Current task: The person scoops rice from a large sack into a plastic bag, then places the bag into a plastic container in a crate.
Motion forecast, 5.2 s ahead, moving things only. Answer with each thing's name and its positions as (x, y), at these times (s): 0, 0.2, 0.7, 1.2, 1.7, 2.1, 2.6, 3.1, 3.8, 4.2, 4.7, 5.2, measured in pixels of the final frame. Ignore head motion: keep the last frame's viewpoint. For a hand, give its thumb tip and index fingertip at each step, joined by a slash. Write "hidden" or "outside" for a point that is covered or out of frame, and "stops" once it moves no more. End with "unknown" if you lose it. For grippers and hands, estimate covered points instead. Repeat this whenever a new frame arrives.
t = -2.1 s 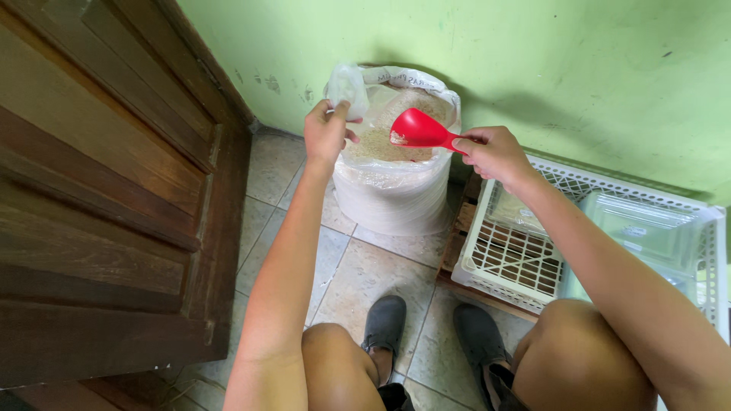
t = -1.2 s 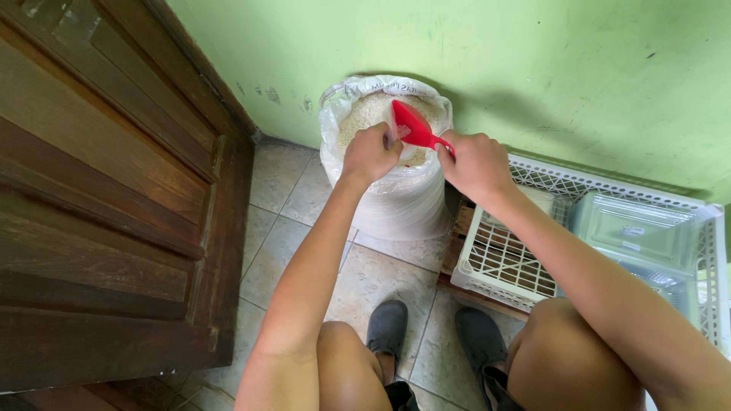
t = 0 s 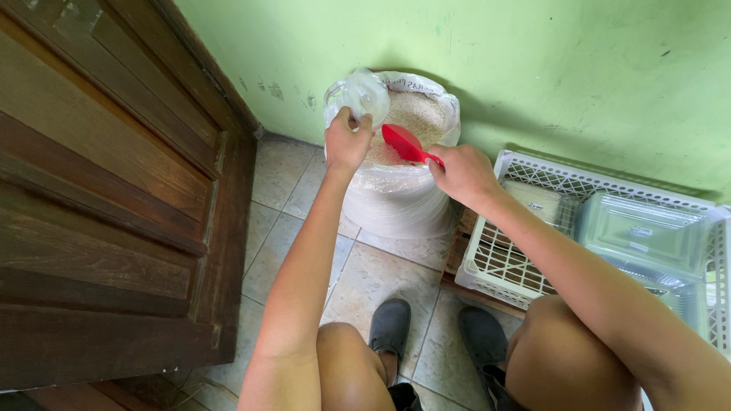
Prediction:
red plastic scoop: (407, 145) (411, 139) (425, 120) (417, 119) (414, 112) (411, 109) (423, 111) (410, 140) (420, 115) (420, 118) (413, 104) (433, 105)
small clear plastic bag: (363, 99) (362, 99) (368, 103) (385, 115) (395, 119) (395, 123) (357, 99) (357, 90) (368, 105) (396, 116) (399, 120) (358, 96)
left hand: (364, 117)/(361, 121) (368, 118)/(361, 121) (364, 128)/(355, 120) (396, 131)/(389, 131) (410, 131)/(407, 133) (390, 132)/(383, 135) (341, 112)/(338, 117) (360, 110)/(346, 107) (373, 134)/(360, 120) (406, 132)/(399, 135) (397, 121)/(394, 129) (361, 115)/(353, 119)
right hand: (428, 164)/(429, 167) (433, 156)/(430, 157) (456, 136)/(451, 137) (446, 139)/(440, 140) (447, 138)/(442, 139) (449, 137)/(447, 145) (450, 135)/(447, 138) (434, 152)/(431, 152) (457, 133)/(450, 134) (447, 139)/(441, 137) (444, 134)/(438, 135) (460, 129)/(452, 128)

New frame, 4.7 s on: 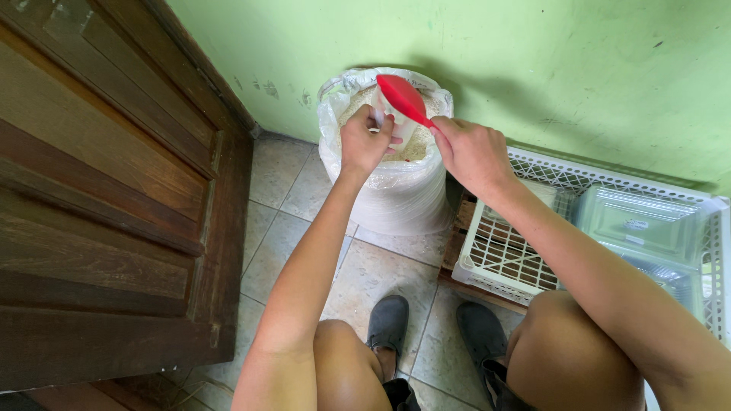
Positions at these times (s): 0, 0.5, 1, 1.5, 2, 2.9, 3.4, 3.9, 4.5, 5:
red plastic scoop: (405, 99) (426, 101) (403, 141) (414, 115) (409, 107) (401, 143) (411, 121) (409, 114) (406, 95) (403, 139)
small clear plastic bag: (392, 116) (351, 93) (361, 100) (359, 98) (393, 121) (359, 96) (358, 100) (389, 115) (378, 107) (355, 95)
left hand: (391, 117)/(387, 126) (354, 112)/(346, 116) (355, 116)/(347, 115) (358, 119)/(351, 115) (393, 122)/(390, 128) (354, 117)/(349, 112) (354, 125)/(350, 121) (396, 131)/(388, 135) (378, 114)/(376, 122) (347, 112)/(343, 117)
right hand: (437, 130)/(432, 131) (453, 124)/(446, 124) (429, 154)/(424, 156) (449, 130)/(443, 131) (443, 132)/(436, 131) (424, 159)/(423, 163) (441, 135)/(437, 134) (436, 136)/(433, 135) (440, 125)/(434, 126) (429, 154)/(428, 159)

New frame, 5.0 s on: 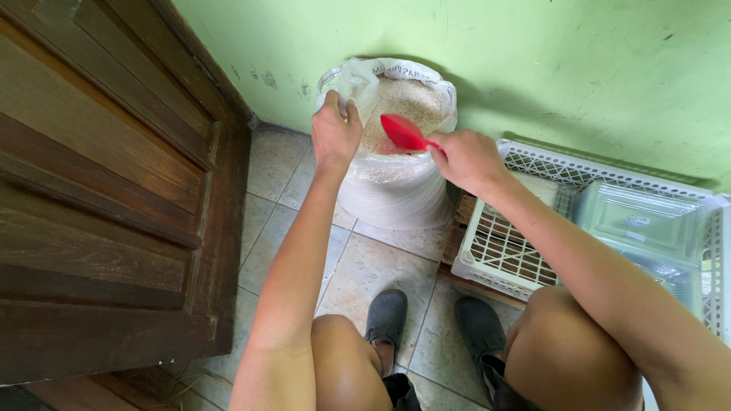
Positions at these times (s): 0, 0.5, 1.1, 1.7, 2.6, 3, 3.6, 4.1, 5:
red plastic scoop: (405, 132) (411, 120) (413, 104) (401, 99) (408, 136) (414, 120) (428, 82) (412, 104) (426, 77)
small clear plastic bag: (356, 87) (359, 92) (390, 110) (390, 116) (365, 115) (360, 104) (361, 99) (388, 108) (371, 81)
left hand: (349, 104)/(345, 109) (349, 110)/(345, 111) (400, 119)/(396, 127) (377, 119)/(372, 129) (350, 125)/(340, 134) (333, 113)/(333, 125) (340, 104)/(343, 112) (397, 119)/(400, 130) (363, 100)/(366, 100)
right hand: (432, 149)/(430, 154) (444, 132)/(439, 132) (442, 127)/(437, 126) (437, 130)/(434, 135) (431, 148)/(427, 148) (446, 132)/(441, 133) (463, 107)/(456, 107) (439, 129)/(435, 128) (454, 111)/(450, 110)

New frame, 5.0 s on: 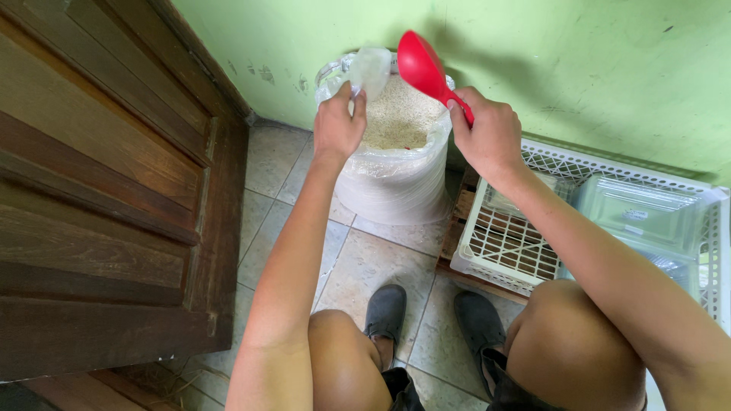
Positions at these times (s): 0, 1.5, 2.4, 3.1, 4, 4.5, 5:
red plastic scoop: (425, 70) (417, 105) (410, 91) (407, 81) (406, 128) (414, 98) (408, 89)
small clear plastic bag: (369, 74) (366, 89) (395, 102) (372, 94) (360, 85) (361, 94) (389, 96)
left hand: (361, 94)/(364, 94) (361, 107)/(353, 115) (396, 111)/(394, 123) (373, 108)/(369, 119) (354, 104)/(350, 117) (363, 113)/(358, 120) (397, 105)/(398, 119)
right hand: (453, 104)/(449, 103) (453, 117)/(449, 116) (446, 119)/(436, 118) (445, 110)/(438, 108) (432, 141)/(428, 143) (448, 115)/(443, 117) (441, 117)/(435, 117)

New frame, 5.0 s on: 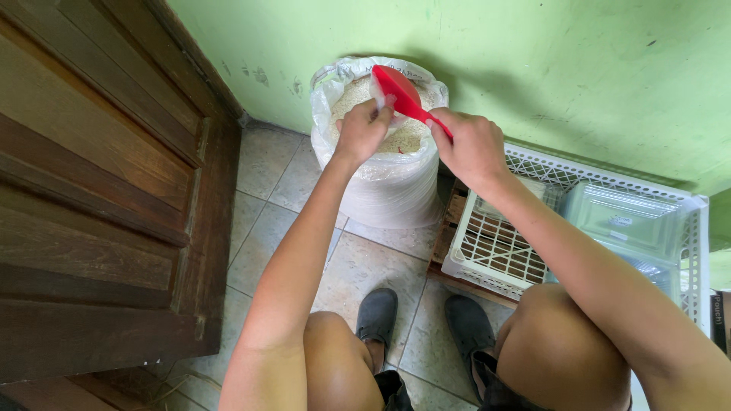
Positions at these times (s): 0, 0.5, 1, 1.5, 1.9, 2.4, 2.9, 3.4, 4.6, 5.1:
red plastic scoop: (402, 94) (396, 90) (414, 84) (397, 135) (403, 106) (405, 98) (396, 98) (400, 122) (408, 105) (390, 99)
small clear plastic bag: (384, 100) (380, 109) (355, 85) (347, 86) (348, 90) (386, 98) (377, 102) (348, 88) (384, 104) (379, 108)
left hand: (392, 109)/(392, 123) (380, 107)/(383, 119) (350, 101)/(352, 109) (344, 110)/(339, 118) (347, 117)/(342, 122) (401, 122)/(397, 130) (381, 110)/(383, 118) (343, 108)/(340, 115) (398, 124)/(394, 132) (385, 116)/(385, 128)
right hand: (434, 122)/(428, 122) (433, 122)/(425, 124) (444, 116)/(435, 114) (423, 147)/(416, 148) (437, 123)/(432, 122) (435, 124)/(427, 119) (431, 125)/(422, 124) (430, 142)/(422, 142) (436, 125)/(430, 122) (437, 129)/(431, 135)

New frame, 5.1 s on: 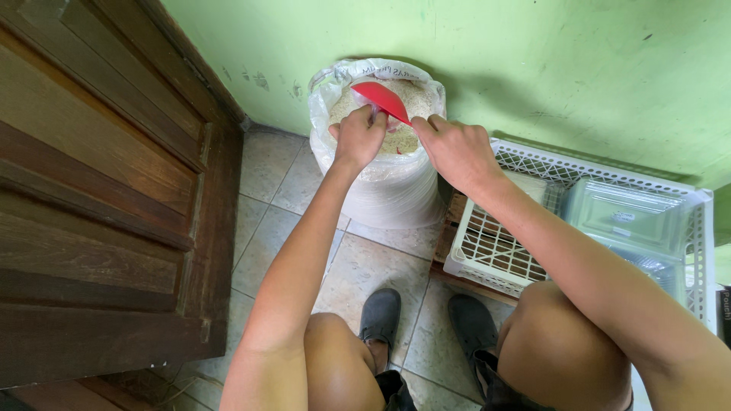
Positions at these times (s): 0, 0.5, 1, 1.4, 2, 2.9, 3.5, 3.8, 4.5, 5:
red plastic scoop: (384, 100) (393, 88) (392, 135) (401, 127) (398, 98) (391, 82) (390, 124) (388, 139) (401, 95) (389, 97)
small clear plastic bag: (375, 110) (365, 97) (345, 89) (348, 90) (351, 94) (366, 95) (347, 88) (347, 89) (353, 97) (373, 102)
left hand: (381, 117)/(381, 129) (349, 102)/(356, 116) (339, 105)/(337, 115) (347, 116)/(340, 119) (362, 124)/(357, 128) (377, 108)/(377, 118) (348, 112)/(339, 115) (347, 113)/(340, 116) (362, 124)/(354, 126) (393, 116)/(394, 128)
right hand: (432, 129)/(426, 135) (429, 119)/(427, 120) (422, 148)/(421, 155) (428, 141)/(421, 141) (433, 119)/(426, 117) (431, 116)/(417, 111) (421, 145)/(412, 144) (414, 153)/(408, 155) (433, 117)/(429, 115) (429, 123)/(415, 120)

